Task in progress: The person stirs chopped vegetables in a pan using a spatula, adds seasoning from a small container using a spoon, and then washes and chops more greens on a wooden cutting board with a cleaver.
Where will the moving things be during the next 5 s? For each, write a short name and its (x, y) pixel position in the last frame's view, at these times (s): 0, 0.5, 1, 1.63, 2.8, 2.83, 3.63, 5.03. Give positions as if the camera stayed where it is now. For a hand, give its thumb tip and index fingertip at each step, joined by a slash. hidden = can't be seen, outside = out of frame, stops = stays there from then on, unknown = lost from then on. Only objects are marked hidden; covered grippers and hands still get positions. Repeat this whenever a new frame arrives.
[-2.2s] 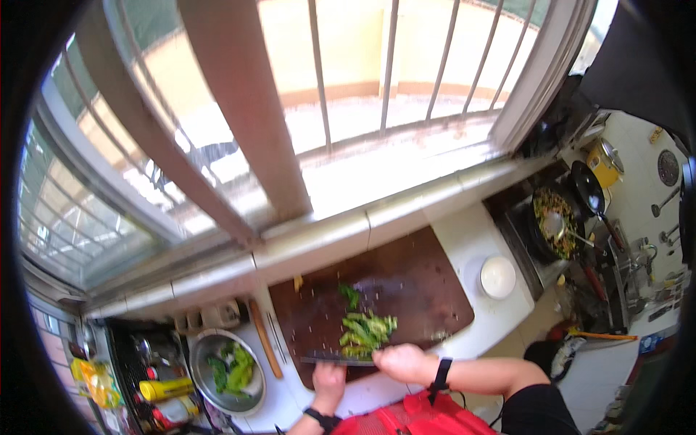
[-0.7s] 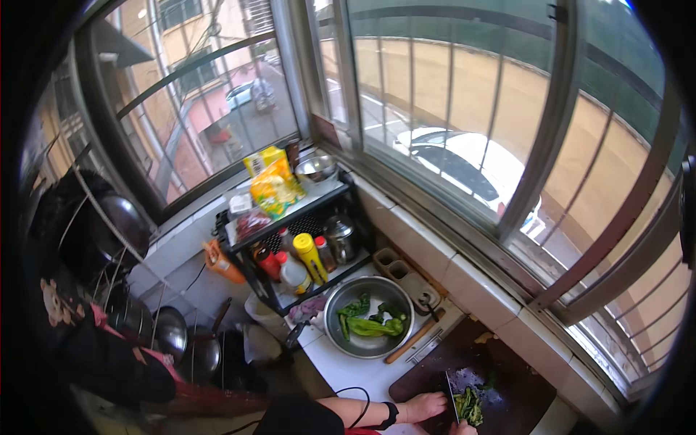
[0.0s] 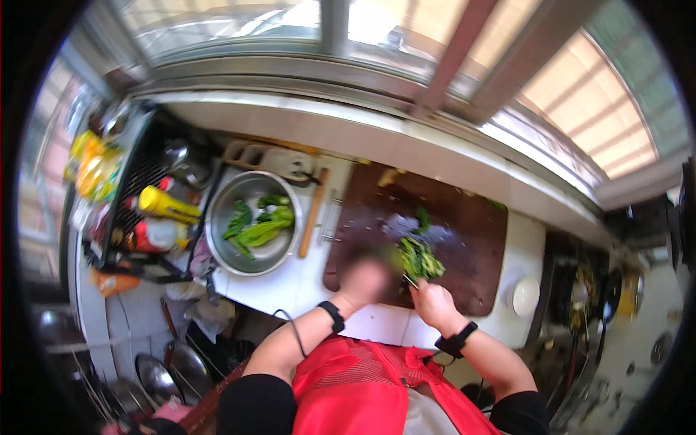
steel cleaver with wooden handle: (407, 277) (393, 277) (384, 262) (442, 284) (368, 262) (366, 261) (362, 259) (459, 269)
pile of chopped green peppers: (418, 259) (418, 259) (418, 259) (418, 259) (418, 259) (418, 259) (418, 259) (432, 268)
dark green pepper piece: (422, 221) (422, 221) (422, 221) (397, 221) (375, 265) (375, 265) (376, 261) hidden
left hand: (385, 280)/(391, 273) (368, 266)/(373, 261) (365, 260)/(371, 257) (387, 216)/(389, 213) (367, 277)/(376, 270) (367, 277)/(376, 270) (362, 273)/(373, 262) (421, 283)/(435, 255)
right hand: (415, 289)/(423, 292) (410, 298)/(416, 300) (401, 287)/(406, 292) (441, 315)/(446, 319) (396, 295)/(402, 298) (393, 293)/(399, 296) (400, 293)/(401, 292) (453, 310)/(456, 312)

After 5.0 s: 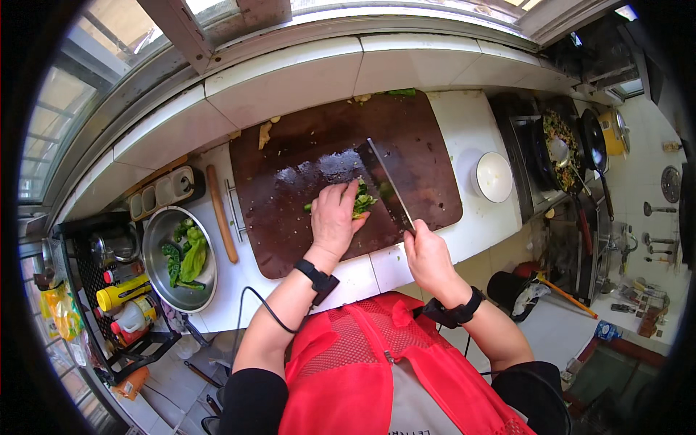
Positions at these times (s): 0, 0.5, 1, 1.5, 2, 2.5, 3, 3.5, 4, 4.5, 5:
steel cleaver with wooden handle: (389, 185) (364, 178) (359, 176) (360, 181) (354, 190) (352, 195) (348, 199) (349, 193) (344, 190) (342, 187) (350, 179)
pile of chopped green peppers: (355, 201) (353, 196) (350, 195) (345, 196) (345, 198) (344, 198) (342, 201) (339, 199) (339, 201) (340, 198) (331, 195)
left hand: (362, 219)/(355, 184) (358, 209)/(357, 200) (358, 218)/(354, 206) (352, 227)/(350, 212) (350, 221)/(347, 211) (347, 236)/(343, 214) (343, 238)/(339, 222) (340, 221)/(336, 212) (341, 234)/(333, 221) (336, 228)/(330, 217) (335, 222)/(332, 216)
right hand: (407, 233)/(413, 233) (390, 217)/(399, 221) (389, 219)/(396, 220) (387, 223)/(396, 226) (385, 232)/(394, 232) (382, 235)/(393, 235) (380, 237)/(389, 236) (379, 236)/(388, 235) (375, 232)/(384, 231) (372, 227)/(380, 227) (376, 222)/(384, 221)

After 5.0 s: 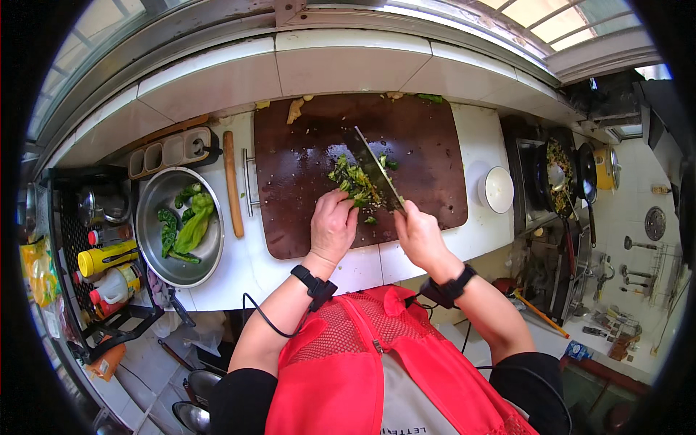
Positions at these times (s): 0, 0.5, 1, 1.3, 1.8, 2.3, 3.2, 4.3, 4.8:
steel cleaver with wooden handle: (376, 170) (351, 182) (345, 182) (357, 180) (357, 175) (346, 182) (346, 180) (343, 182) (340, 185)
left hand: (353, 210)/(351, 203) (350, 210)/(351, 203) (350, 210)/(347, 206) (344, 209)/(342, 205) (342, 211)/(341, 204) (337, 217)/(336, 208) (339, 215)/(332, 205) (337, 209)/(332, 204) (330, 207)/(328, 202)
right hand: (395, 215)/(402, 214) (380, 218)/(388, 220) (375, 220)/(382, 220) (385, 221)/(394, 222) (380, 217)/(386, 217) (372, 220)/(380, 220) (377, 216)/(387, 217) (372, 221)/(382, 222) (369, 224)/(379, 225)

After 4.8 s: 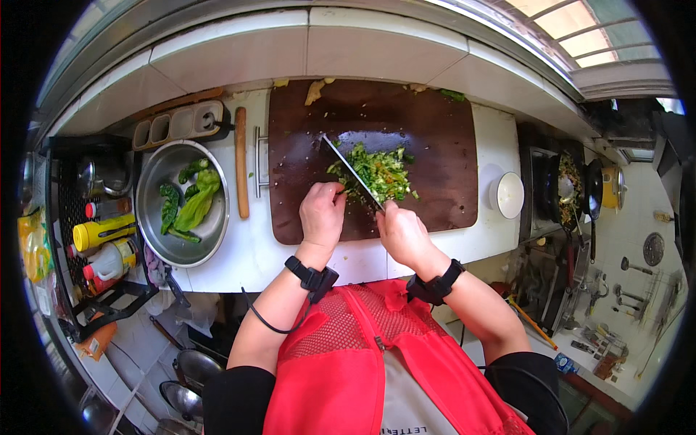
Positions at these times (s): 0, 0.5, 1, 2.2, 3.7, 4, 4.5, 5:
steel cleaver with wooden handle: (352, 173) (348, 172) (343, 172) (431, 155) (449, 166) (441, 171) (457, 167) (596, 220)
pile of chopped green peppers: (375, 174) (375, 174) (375, 174) (389, 177) (375, 174) (378, 170) (394, 164) (555, 187)
left hand: (339, 194)/(338, 189) (335, 190)/(334, 187) (332, 190)/(330, 187) (375, 165)/(372, 145) (364, 198)/(350, 156) (383, 195)/(366, 139) (414, 187)/(415, 146) (561, 206)/(573, 183)
right hand: (379, 215)/(388, 217) (372, 215)/(381, 217) (370, 213)/(380, 216) (426, 196)/(430, 202) (427, 205)/(428, 211) (418, 208)/(419, 214) (396, 211)/(396, 217) (546, 226)/(542, 229)

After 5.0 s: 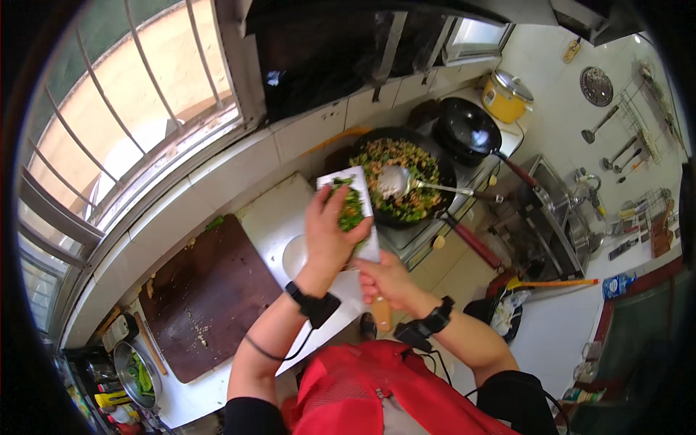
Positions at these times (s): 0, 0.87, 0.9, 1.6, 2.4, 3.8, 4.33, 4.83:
steel cleaver with wooden handle: (352, 215) (441, 170) (440, 169) (465, 165) (242, 308) (261, 307) stops
pile of chopped green peppers: (348, 207) (393, 183) stops
left hand: (361, 221)/(343, 188) (463, 186)/(453, 164) (463, 183)/(451, 162) (442, 182)/(425, 164) (219, 344)/(211, 339) (377, 197)/(384, 188) (547, 212)/(550, 217) (533, 211)/(529, 212)
right hand: (353, 262)/(358, 264) (456, 197)/(454, 194) (457, 200)/(456, 196) (477, 191)/(479, 188) (302, 324)/(287, 309) (503, 261)/(500, 248) (552, 254)/(549, 249) (565, 279)/(564, 281)

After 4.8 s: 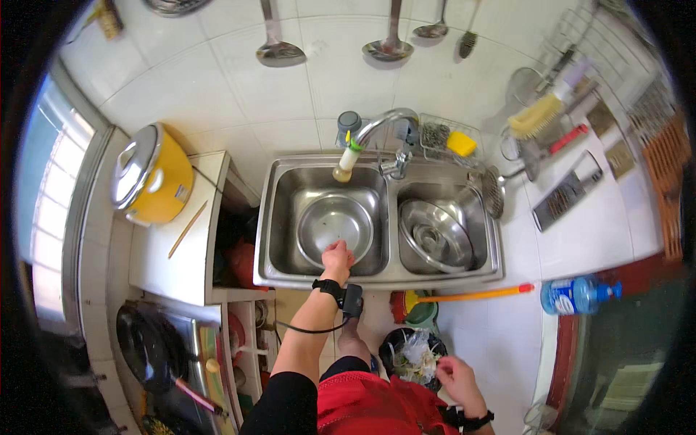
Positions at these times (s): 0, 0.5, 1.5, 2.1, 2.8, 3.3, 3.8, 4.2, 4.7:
white paper tissue: hidden hidden hidden hidden (543, 351) (496, 375) (352, 417) outside outside
left hand: (340, 241)/(340, 242) (354, 251)/(357, 240) (363, 198)/(365, 210) (420, 350)/(418, 334) (401, 373)/(398, 369) (480, 378)/(487, 380) (347, 391)/(360, 392) outside outside
right hand: (435, 370)/(440, 362) (422, 343)/(426, 335) (539, 377)/(539, 374) (509, 366)/(514, 356) (544, 369)/(544, 368) (467, 408)/(465, 408) outside/(345, 426) outside outside/(197, 434)

